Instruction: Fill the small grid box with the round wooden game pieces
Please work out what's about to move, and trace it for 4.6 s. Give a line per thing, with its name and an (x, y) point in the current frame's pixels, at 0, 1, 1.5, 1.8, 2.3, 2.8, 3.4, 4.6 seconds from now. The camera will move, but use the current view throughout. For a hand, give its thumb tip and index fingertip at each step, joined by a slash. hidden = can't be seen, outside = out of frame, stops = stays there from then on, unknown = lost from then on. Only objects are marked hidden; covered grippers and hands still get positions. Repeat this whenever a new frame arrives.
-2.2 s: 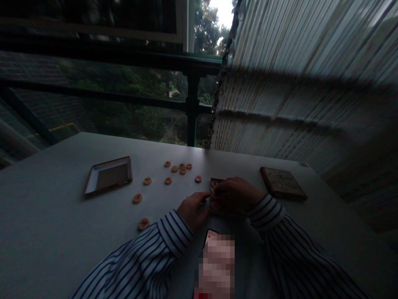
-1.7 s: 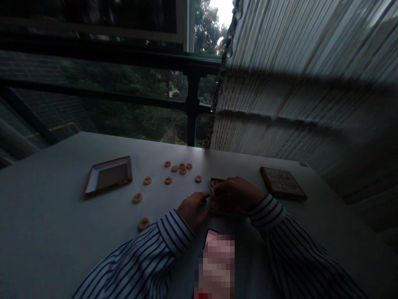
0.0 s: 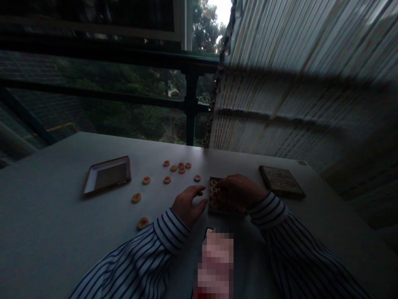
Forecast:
round wooden game piece with red character: (136, 198) (136, 198) (136, 198) (136, 198) (136, 198) (137, 196) (138, 194) (144, 188)
left hand: (205, 200)/(207, 188) (169, 168)/(167, 163) (149, 158)/(147, 154) (130, 157)/(130, 155) (138, 177)/(139, 172) (142, 196)/(146, 187) (142, 197)/(145, 192) (150, 191)/(154, 184)
right hand: (221, 192)/(221, 192) (222, 179)/(219, 180) (220, 178)/(219, 180) (221, 179)/(217, 177) (195, 176)/(191, 176) (167, 193)/(160, 189) (169, 196)/(165, 193) (170, 193)/(165, 190)

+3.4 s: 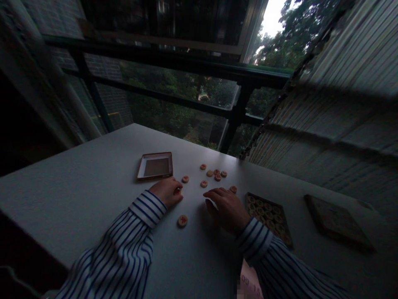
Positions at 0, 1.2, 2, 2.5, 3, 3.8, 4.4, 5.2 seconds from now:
round wooden game piece with red character: (178, 190) (187, 187) (191, 184) (195, 183) (200, 185) (205, 187) (235, 192) (251, 204)
left hand: (181, 194)/(182, 190) (190, 191)/(194, 185) (193, 187)/(196, 178) (198, 187)/(200, 178) (201, 190)/(203, 180) (206, 191)/(206, 181) (234, 197)/(233, 185) (248, 207)/(253, 196)
right hand: (209, 201)/(203, 197) (211, 199)/(205, 194) (216, 193)/(209, 187) (225, 187)/(218, 182) (244, 188)/(237, 184) (267, 193)/(258, 186) (271, 193)/(263, 186) (271, 194)/(264, 188)

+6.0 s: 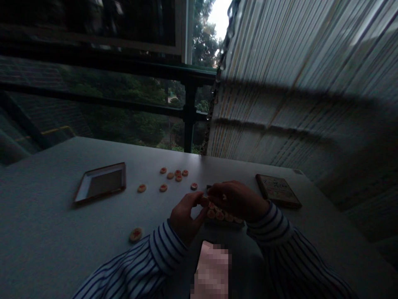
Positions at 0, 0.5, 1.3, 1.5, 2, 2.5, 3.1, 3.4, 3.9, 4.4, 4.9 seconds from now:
left hand: (205, 206)/(205, 194) (206, 208)/(205, 196) (207, 206)/(208, 200) (208, 203)/(209, 200) (208, 204)/(210, 201) (209, 203)/(210, 201) (208, 201)/(207, 198) stops

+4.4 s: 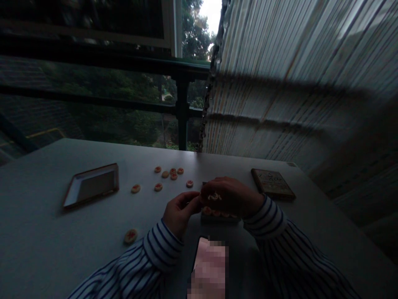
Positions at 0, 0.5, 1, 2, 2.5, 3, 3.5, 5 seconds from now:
left hand: (202, 198)/(201, 195) (202, 199)/(200, 196) (204, 207)/(203, 199) (203, 217)/(207, 200) stops
right hand: (206, 202)/(204, 199) (209, 202)/(206, 198) (217, 200)/(213, 196) (222, 202)/(220, 199) (220, 201)/(219, 200) (219, 201)/(219, 201) (219, 203)/(218, 201) (213, 204)/(211, 205)

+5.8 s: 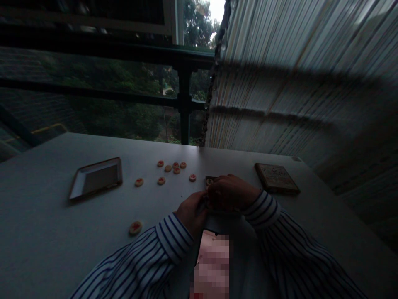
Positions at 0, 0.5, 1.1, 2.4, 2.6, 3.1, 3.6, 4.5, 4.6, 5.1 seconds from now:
left hand: (206, 209)/(210, 193) (206, 210)/(210, 193) (206, 210)/(210, 194) (196, 190)/(195, 184) (193, 186)/(192, 185) (167, 172)/(165, 172) (134, 167)/(134, 165) (143, 184)/(146, 172) stops
right hand: (213, 201)/(214, 199) (217, 196)/(218, 195) (222, 199)/(221, 198) (220, 180)/(220, 182) (217, 180)/(217, 182) (213, 177)/(215, 179) (211, 179)/(208, 179) (163, 190)/(159, 183) (163, 191)/(158, 184) (165, 194)/(163, 195)

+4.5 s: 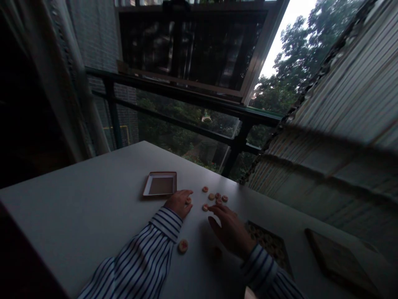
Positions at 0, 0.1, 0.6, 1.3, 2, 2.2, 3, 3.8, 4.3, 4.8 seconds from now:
round wooden game piece with red character: (189, 201) (190, 203) (188, 201) (189, 198) (193, 197) (194, 196) (206, 204) (221, 216) (237, 221) (252, 224)
left hand: (190, 204)/(194, 193) (190, 205)/(194, 194) (188, 205)/(192, 196) (190, 198)/(192, 192) (194, 198)/(194, 190) (195, 200)/(196, 190) (206, 208)/(207, 197) (219, 219)/(220, 208) (233, 224)/(234, 212) (249, 226)/(251, 213)
right hand: (212, 219)/(207, 210) (211, 220)/(206, 211) (209, 223)/(205, 223) (209, 228)/(207, 228) (211, 229)/(207, 227) (211, 229)/(206, 226) (236, 232)/(228, 217) (263, 237)/(254, 223) (271, 238)/(262, 225) (276, 237)/(268, 227)

